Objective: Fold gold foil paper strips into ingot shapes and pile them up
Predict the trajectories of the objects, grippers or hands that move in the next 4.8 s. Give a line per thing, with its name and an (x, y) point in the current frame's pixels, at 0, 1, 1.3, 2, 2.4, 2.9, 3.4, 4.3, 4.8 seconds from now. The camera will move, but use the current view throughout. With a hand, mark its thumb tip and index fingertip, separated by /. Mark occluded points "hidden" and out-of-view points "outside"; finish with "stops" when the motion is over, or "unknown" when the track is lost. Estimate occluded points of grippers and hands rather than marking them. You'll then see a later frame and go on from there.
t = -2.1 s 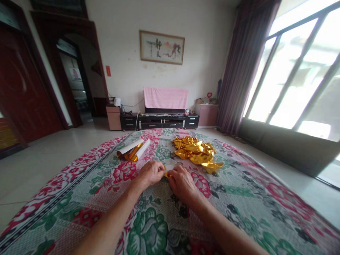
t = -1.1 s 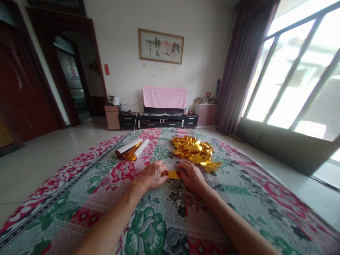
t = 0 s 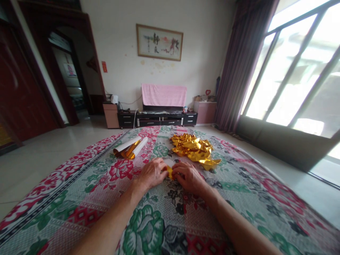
left hand: (167, 171)/(168, 171) (172, 176)/(173, 176) (172, 175)/(173, 177) (168, 170)/(169, 173) stops
right hand: (177, 175)/(172, 178) (181, 177)/(174, 176) (180, 171)/(174, 172) stops

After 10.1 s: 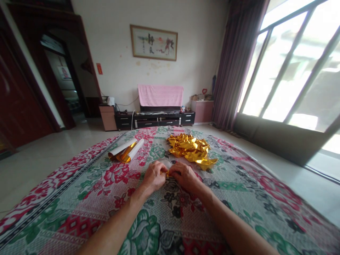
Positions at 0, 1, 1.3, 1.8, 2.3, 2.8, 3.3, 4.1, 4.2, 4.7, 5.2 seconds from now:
gold foil paper strip: (168, 173) (162, 168) (161, 169) (162, 171) (163, 172) (163, 172) (164, 170) (164, 167) stops
left hand: (163, 173)/(166, 173) (149, 162)/(153, 160) (151, 165)/(158, 158) (153, 167)/(157, 168) (155, 170)/(159, 172) (156, 173)/(160, 174) (157, 169)/(159, 174) (155, 166)/(158, 167) stops
right hand: (174, 173)/(169, 176) (173, 176)/(169, 176) (175, 172)/(168, 176) (177, 174)/(170, 176) (176, 177)/(169, 176) (175, 175)/(170, 177) (174, 175)/(169, 176) (174, 169)/(171, 169) (174, 167)/(172, 168) (174, 166)/(172, 168) (175, 166)/(175, 167)

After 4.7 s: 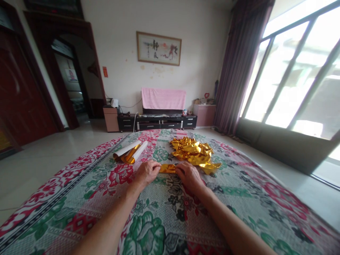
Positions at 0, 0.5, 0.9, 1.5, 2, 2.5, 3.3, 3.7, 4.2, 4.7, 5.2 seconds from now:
left hand: (158, 167)/(161, 167) (159, 167)/(161, 168) (159, 167)/(162, 168) (161, 167)/(162, 171) (161, 165)/(163, 167) (162, 167)/(165, 167) (167, 168)/(170, 167) stops
right hand: (177, 169)/(176, 171) (179, 169)/(179, 170) (178, 168)/(177, 171) (176, 172)/(175, 172) (179, 168)/(176, 170) (178, 168)/(174, 167) (176, 169)/(172, 168) (176, 167)/(173, 166) (175, 168)/(172, 165) (175, 167)/(171, 165) (175, 167)/(170, 167)

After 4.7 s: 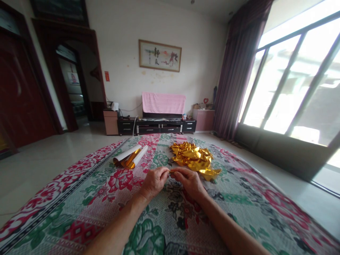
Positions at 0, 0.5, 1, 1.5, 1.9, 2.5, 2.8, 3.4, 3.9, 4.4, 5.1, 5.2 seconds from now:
right hand: (175, 173)/(171, 171) (175, 173)/(170, 172) (174, 174)/(169, 173) (175, 173)/(171, 175) (176, 173)/(170, 171) (176, 175)/(168, 168) (175, 180)/(166, 169) (176, 178)/(167, 170) (178, 175)/(170, 169) (175, 174)/(169, 171) stops

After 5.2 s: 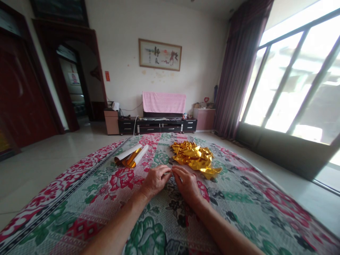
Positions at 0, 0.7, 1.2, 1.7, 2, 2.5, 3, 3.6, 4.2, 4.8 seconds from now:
left hand: (171, 173)/(173, 171) (169, 173)/(173, 172) (167, 172)/(169, 172) (166, 167)/(166, 169) (166, 167)/(166, 169) (166, 165)/(167, 167) (164, 168)/(166, 167) (165, 172)/(166, 169) stops
right hand: (175, 173)/(169, 170) (175, 173)/(169, 172) (175, 173)/(170, 173) (175, 172)/(170, 173) (175, 172)/(169, 175) (177, 172)/(171, 175) (179, 170)/(176, 169) (179, 169)/(176, 167) stops

